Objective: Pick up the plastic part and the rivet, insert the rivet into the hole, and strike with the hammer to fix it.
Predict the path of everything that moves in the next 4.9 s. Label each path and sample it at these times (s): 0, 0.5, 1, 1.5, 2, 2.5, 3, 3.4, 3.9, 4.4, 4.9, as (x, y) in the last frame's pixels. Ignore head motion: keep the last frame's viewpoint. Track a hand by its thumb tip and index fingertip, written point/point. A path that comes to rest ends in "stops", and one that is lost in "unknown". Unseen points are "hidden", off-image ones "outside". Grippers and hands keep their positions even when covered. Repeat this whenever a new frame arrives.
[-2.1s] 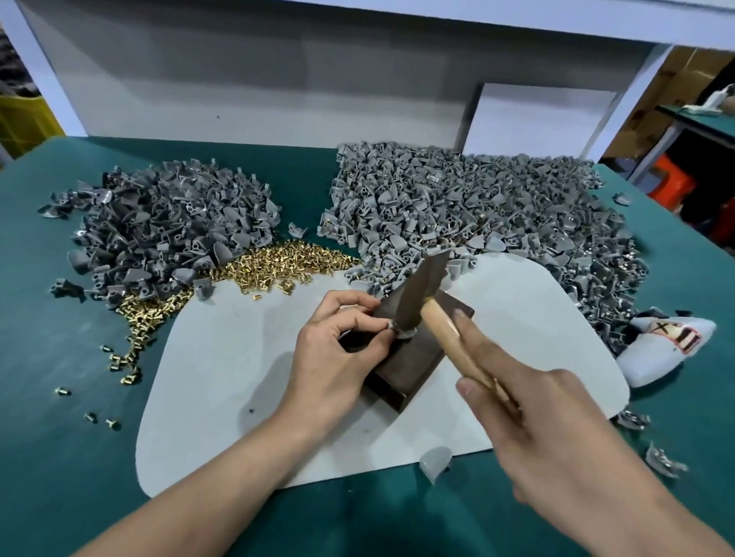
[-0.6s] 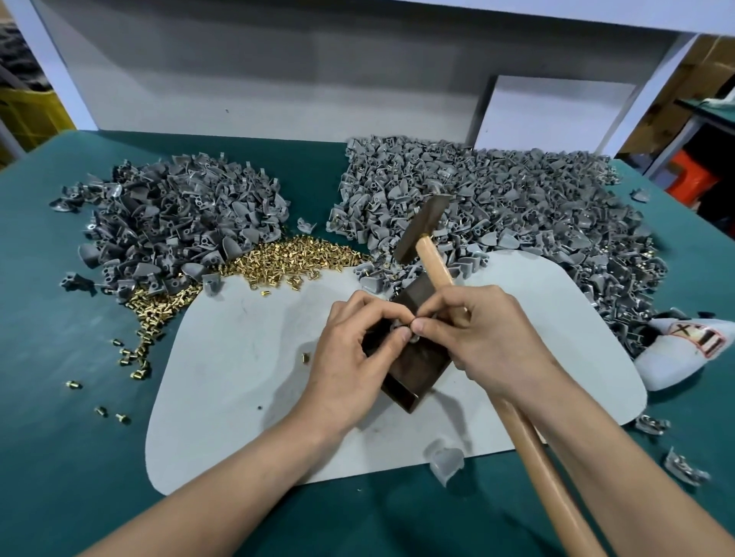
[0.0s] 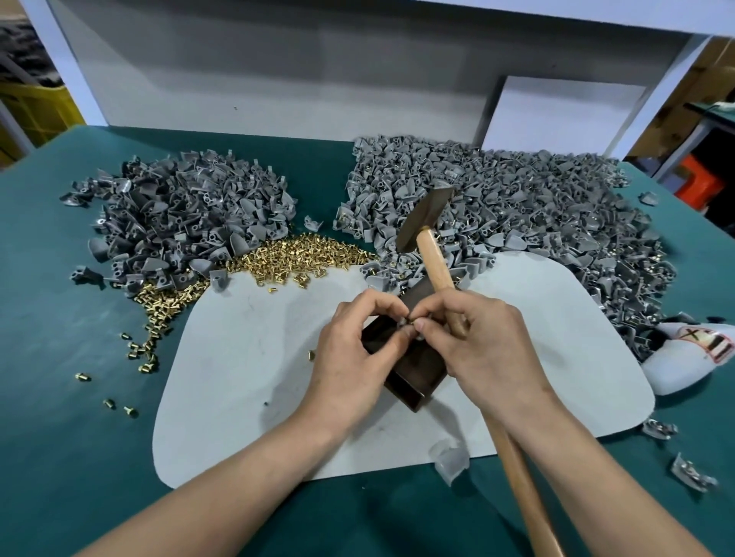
wooden-handled hammer: (442, 279) (454, 278) (445, 279) (448, 282) (457, 289) (454, 292) (458, 297) (458, 300) (458, 299) (462, 300) (481, 308)
gray plastic part: (407, 326) (413, 328) (412, 327) (417, 332) (420, 333) (420, 337) (422, 340) (419, 340) (426, 355) (424, 347) (435, 353)
brass rivet: hidden hidden hidden (421, 329) (423, 330) (423, 332) (427, 338) (427, 339) (432, 342) (437, 346) (442, 349)
left hand: (416, 325)/(413, 314) (414, 324)/(413, 316) (407, 327)/(414, 316) (409, 328)/(409, 327) (412, 321)/(411, 322) (412, 325)/(411, 327) (416, 327)/(414, 332) (411, 325)/(416, 322) (427, 333)/(420, 333) (435, 349)/(436, 319) (444, 358)/(439, 335)
right hand: (412, 319)/(407, 320) (412, 314)/(417, 322) (412, 321)/(411, 325) (422, 329)/(422, 332) (423, 328)/(427, 337) (422, 326)/(425, 335) (429, 332)/(431, 340) (427, 337)/(424, 340) (422, 351)/(423, 343) (433, 345)/(425, 340) (439, 345)/(441, 345)

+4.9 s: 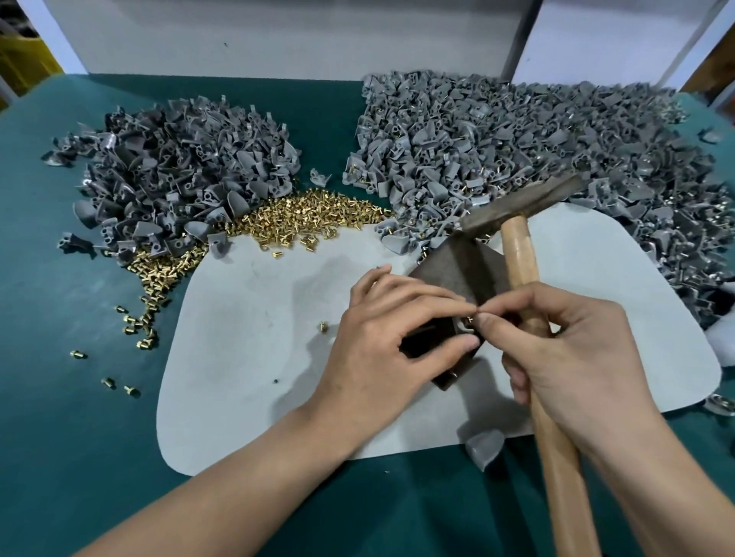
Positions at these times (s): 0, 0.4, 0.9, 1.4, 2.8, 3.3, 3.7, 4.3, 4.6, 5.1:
wooden-handled hammer: (524, 272) (517, 278) (510, 280) (505, 283) (507, 286) (502, 290) (503, 291) (500, 291) (497, 288) (511, 280)
gray plastic part: (466, 325) (462, 311) (464, 313) (465, 310) (466, 313) (467, 313) (468, 315) (465, 318) (469, 321) (477, 323)
left hand: (477, 331)/(470, 304) (468, 327)/(451, 291) (463, 327)/(441, 305) (463, 326)/(442, 298) (463, 326)/(443, 301) (462, 324)/(441, 300) (461, 321)/(438, 304) (455, 321)/(438, 305) (458, 325)/(440, 309) (461, 328)/(450, 310)
right hand: (470, 316)/(474, 317) (469, 313)/(470, 310) (471, 313)/(466, 317) (475, 316)/(471, 318) (473, 316)/(470, 321) (474, 319)/(470, 321) (471, 321)/(469, 324) (463, 318)/(466, 327) (469, 327)/(472, 332) (474, 320)/(479, 329)

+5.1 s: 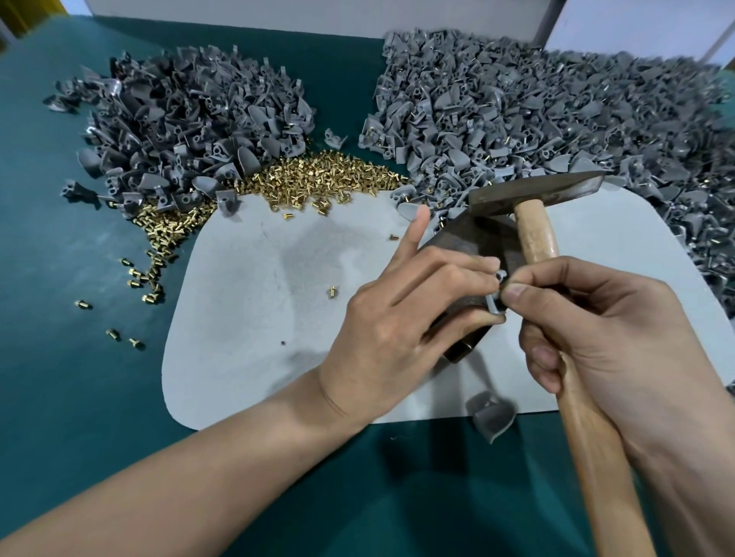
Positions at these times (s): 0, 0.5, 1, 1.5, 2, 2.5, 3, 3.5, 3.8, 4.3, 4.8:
wooden-handled hammer: (541, 249) (538, 249) (529, 253) (536, 254) (545, 246) (536, 251) (535, 248) (528, 253) (526, 254) stops
left hand: (479, 300)/(468, 281) (477, 299)/(464, 279) (489, 305)/(470, 276) (497, 309)/(484, 262) (489, 300)/(468, 270) (486, 303)/(471, 271) (482, 302)/(469, 276) (484, 311)/(472, 284) (486, 311)/(468, 288) (486, 303)/(469, 271) (482, 296)/(467, 272)
right hand: (495, 291)/(502, 299) (504, 298)/(492, 298) (516, 306)/(498, 305) (527, 311)/(505, 308) (520, 294)/(513, 300) (514, 300)/(503, 302) (513, 301)/(498, 303) (519, 317)/(514, 321) (519, 319)/(511, 323) (541, 297)/(495, 304) (523, 309)/(488, 302)

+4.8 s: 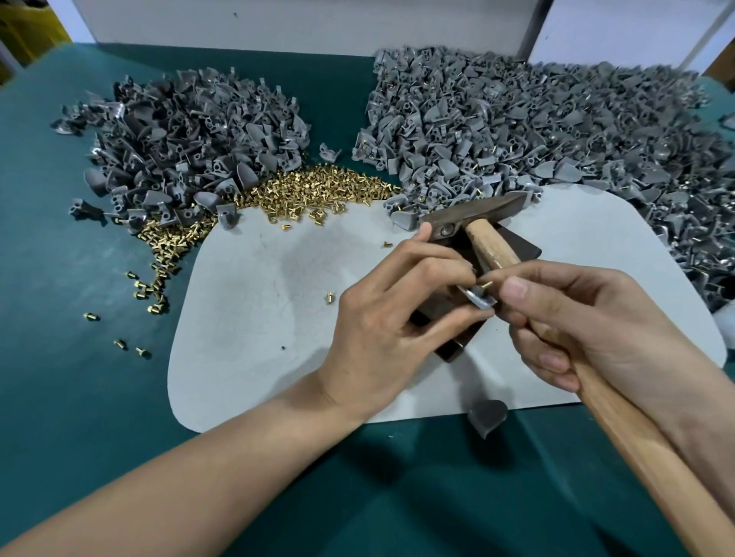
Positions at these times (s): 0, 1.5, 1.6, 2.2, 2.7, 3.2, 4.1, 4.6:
wooden-handled hammer: (502, 257) hidden (680, 331) (645, 317) (638, 322) (666, 295) (588, 252) (585, 234)
gray plastic part: (478, 299) (471, 290) (464, 293) (468, 291) (470, 293) (472, 288) (542, 196) (647, 244)
brass rivet: (485, 286) (472, 289) hidden hidden hidden (472, 287) (535, 182) (644, 220)
left hand: (471, 298)/(455, 275) (458, 290)/(461, 289) (455, 293)/(456, 290) (460, 289)/(454, 291) (465, 289)/(457, 292) (463, 290)/(457, 292) (522, 218)/(540, 228) (644, 297)/(635, 241)
right hand: (504, 305)/(475, 302) (638, 371)/(622, 225) (556, 378)/(527, 267) (557, 375)/(526, 278) (560, 359)/(515, 250) (558, 396)/(517, 264) (556, 251)/(531, 206) (580, 265)/(523, 223)

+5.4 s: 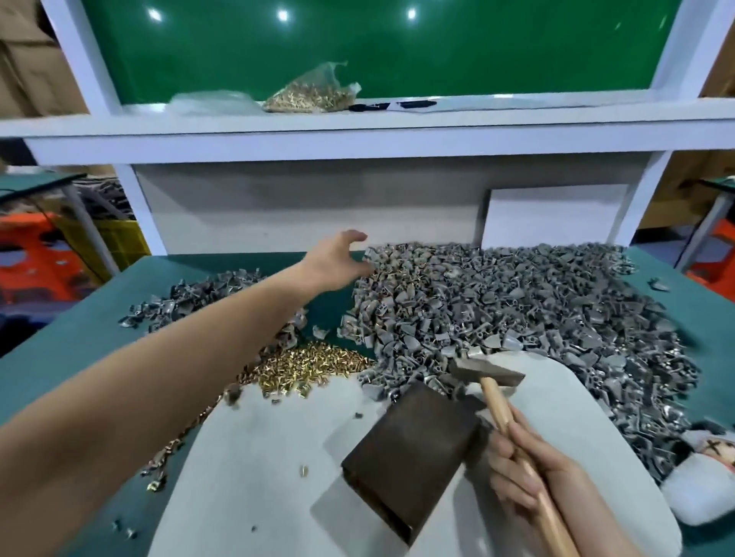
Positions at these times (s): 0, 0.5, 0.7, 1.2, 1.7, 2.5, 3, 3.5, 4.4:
wooden-handled hammer: (508, 427) (521, 430) (522, 432) (530, 446) (536, 460) stops
gray plastic part: hidden hidden (288, 319) (408, 450) (384, 464) (384, 464) (388, 440) (389, 440) (390, 460)
brass rivet: hidden hidden hidden hidden hidden (396, 417) (428, 410) (405, 435) (406, 451)
left hand: (378, 268)/(363, 235) (267, 317)/(270, 327) (299, 308)/(313, 293) (406, 457)/(414, 449) (306, 386)/(317, 373) (391, 420)/(390, 378) (385, 419)/(398, 380) (395, 443)/(404, 423) (393, 445)/(401, 439)
right hand: (537, 454)/(498, 384) (505, 441)/(509, 406) (510, 437)/(519, 394) (525, 455)/(522, 410) (471, 443)/(460, 399) (406, 425)/(396, 398) (431, 405)/(425, 411) (405, 441)/(403, 443) (404, 449)/(406, 455)

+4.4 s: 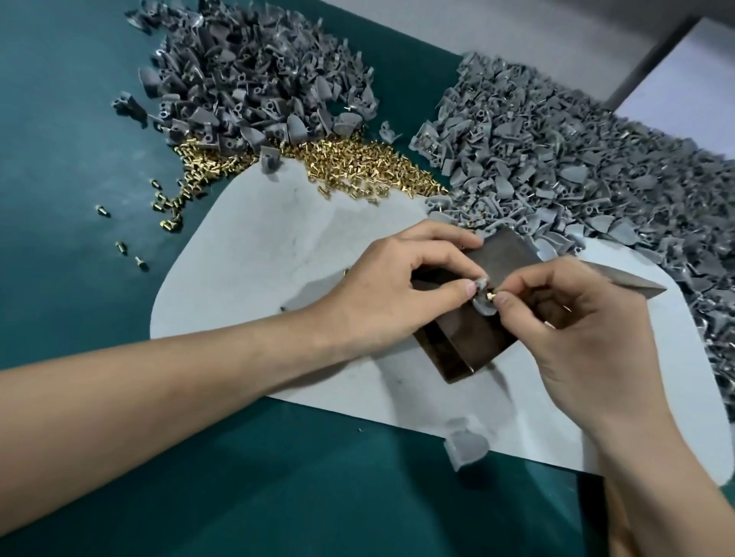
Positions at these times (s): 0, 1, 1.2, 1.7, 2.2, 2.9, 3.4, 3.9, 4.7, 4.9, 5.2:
gray plastic part: (483, 297) (498, 283) (501, 283) (502, 284) (500, 282) (505, 281) (505, 280) (506, 282) (506, 283) (500, 282) (497, 291)
left hand: (469, 286)/(482, 283) (492, 298)/(503, 270) (495, 299)/(506, 270) (493, 299)/(505, 271) (491, 297)/(501, 271) (498, 298)/(502, 272) (495, 298)/(506, 270) (494, 301)/(508, 269) (493, 303)/(505, 273) (490, 301)/(498, 272) (488, 306)/(473, 281)
right hand: (484, 294)/(496, 300) (487, 297)/(498, 301) (485, 296)/(497, 302) (495, 298)/(500, 300) (486, 295)/(500, 302) (488, 293)/(497, 296) (491, 293)/(498, 292) (491, 295)/(502, 296) (495, 297)/(502, 298) (501, 282)/(509, 278) (562, 338)/(621, 344)

